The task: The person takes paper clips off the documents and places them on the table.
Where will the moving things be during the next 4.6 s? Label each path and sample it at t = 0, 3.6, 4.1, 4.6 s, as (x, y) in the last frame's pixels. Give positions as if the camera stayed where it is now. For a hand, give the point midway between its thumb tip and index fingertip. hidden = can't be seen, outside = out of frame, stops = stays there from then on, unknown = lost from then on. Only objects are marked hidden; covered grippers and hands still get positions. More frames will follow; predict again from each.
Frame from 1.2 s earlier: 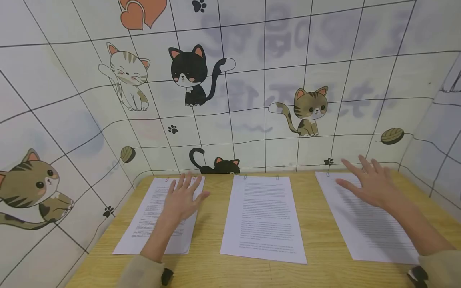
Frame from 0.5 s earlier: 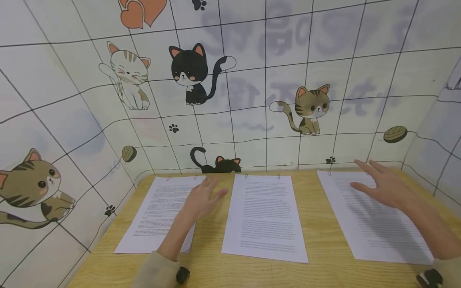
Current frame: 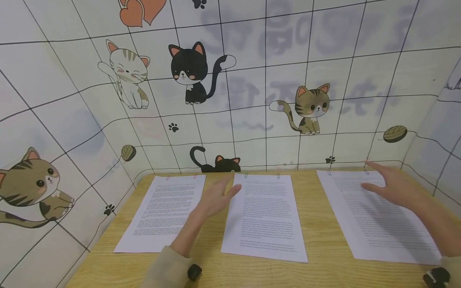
blue paper clip: (330, 172) (330, 172) (324, 175) (324, 158)
blue paper clip: (366, 171) (362, 171) (362, 166) (369, 151)
left hand: (239, 180) (327, 210) (330, 210) (331, 207)

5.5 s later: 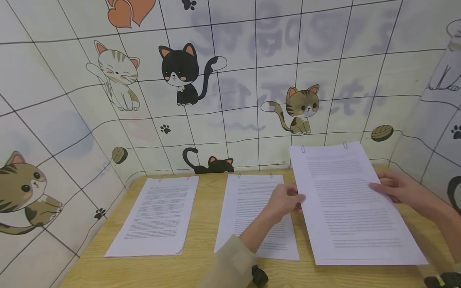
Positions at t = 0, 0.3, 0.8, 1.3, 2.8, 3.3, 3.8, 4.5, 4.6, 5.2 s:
stack of printed white sheets: (344, 202) (337, 198) (318, 199) (292, 203) (267, 211) (270, 216) stops
blue paper clip: (303, 150) (296, 146) (282, 141) (259, 144) (235, 156) (232, 165) (230, 169) (228, 168) (226, 167) (212, 167)
blue paper clip: (345, 146) (339, 140) (327, 138) (307, 141) (287, 149) (283, 153) stops
left hand: (308, 198) (301, 198) (280, 198) (253, 203) (229, 190) (228, 168) (233, 165) (230, 164) (227, 163) (214, 163)
right hand: (370, 181) (363, 179) (346, 181) (322, 187) (298, 196) (296, 198) (296, 198) (298, 200) (298, 200) (301, 198)

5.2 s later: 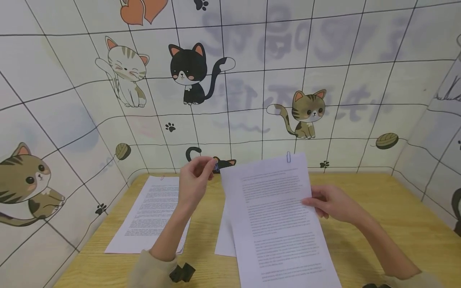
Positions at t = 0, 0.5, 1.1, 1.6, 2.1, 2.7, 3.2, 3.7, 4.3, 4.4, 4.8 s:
blue paper clip: (216, 167) (210, 178) (210, 193) (211, 206) (214, 214) (215, 220) stops
left hand: (219, 163) (214, 176) (214, 192) (214, 202) (216, 210) (217, 216) (214, 210) (217, 198) (216, 176) (218, 172) (229, 169)

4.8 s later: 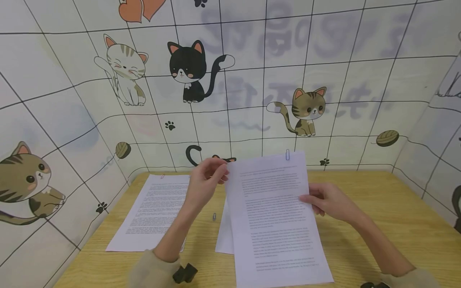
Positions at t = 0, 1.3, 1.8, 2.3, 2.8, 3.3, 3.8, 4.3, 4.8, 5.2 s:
blue paper clip: (287, 154) (280, 162) (279, 165) (279, 168) (279, 168) (279, 164) (273, 162) (251, 169) (234, 176) (223, 186)
left hand: (229, 167) (271, 157) (281, 161) (281, 164) (282, 165) (281, 161) (275, 158) (254, 166) (237, 174) (228, 181)

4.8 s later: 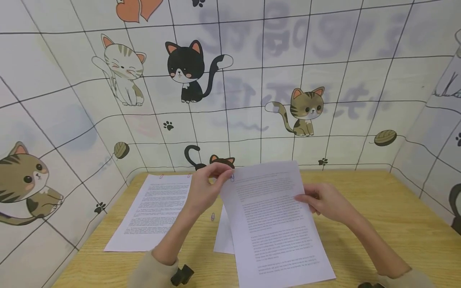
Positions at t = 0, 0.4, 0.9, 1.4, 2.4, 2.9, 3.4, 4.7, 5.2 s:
stack of printed white sheets: (272, 219) (272, 220) (272, 219) (271, 219) (271, 219) (272, 219) (272, 218) (271, 210) (273, 202)
blue paper clip: (232, 176) (221, 186) (210, 194) (204, 205) (204, 216) (208, 217) stops
left hand: (235, 173) (226, 181) (215, 190) (208, 201) (208, 213) (207, 212) (209, 207) (233, 200) (237, 202)
right hand: (298, 201) (298, 201) (298, 201) (299, 201) (298, 201) (298, 201) (300, 201) (300, 192) (303, 188)

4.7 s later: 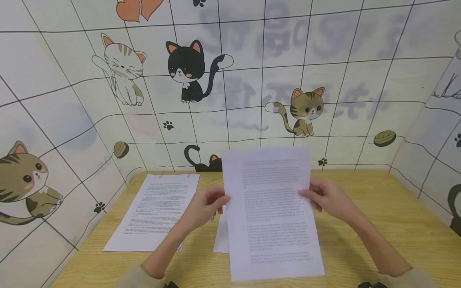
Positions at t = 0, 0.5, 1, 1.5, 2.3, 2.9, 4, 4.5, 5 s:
stack of printed white sheets: (271, 210) (273, 202) (274, 196) (284, 188) (316, 185) (335, 198) (342, 207) (346, 212) (345, 213)
left hand: (233, 200) (237, 202) (238, 196) (250, 187) (280, 194) (301, 198) unknown
right hand: (300, 193) (303, 188) (310, 189) (321, 191) (351, 182) (366, 190) unknown

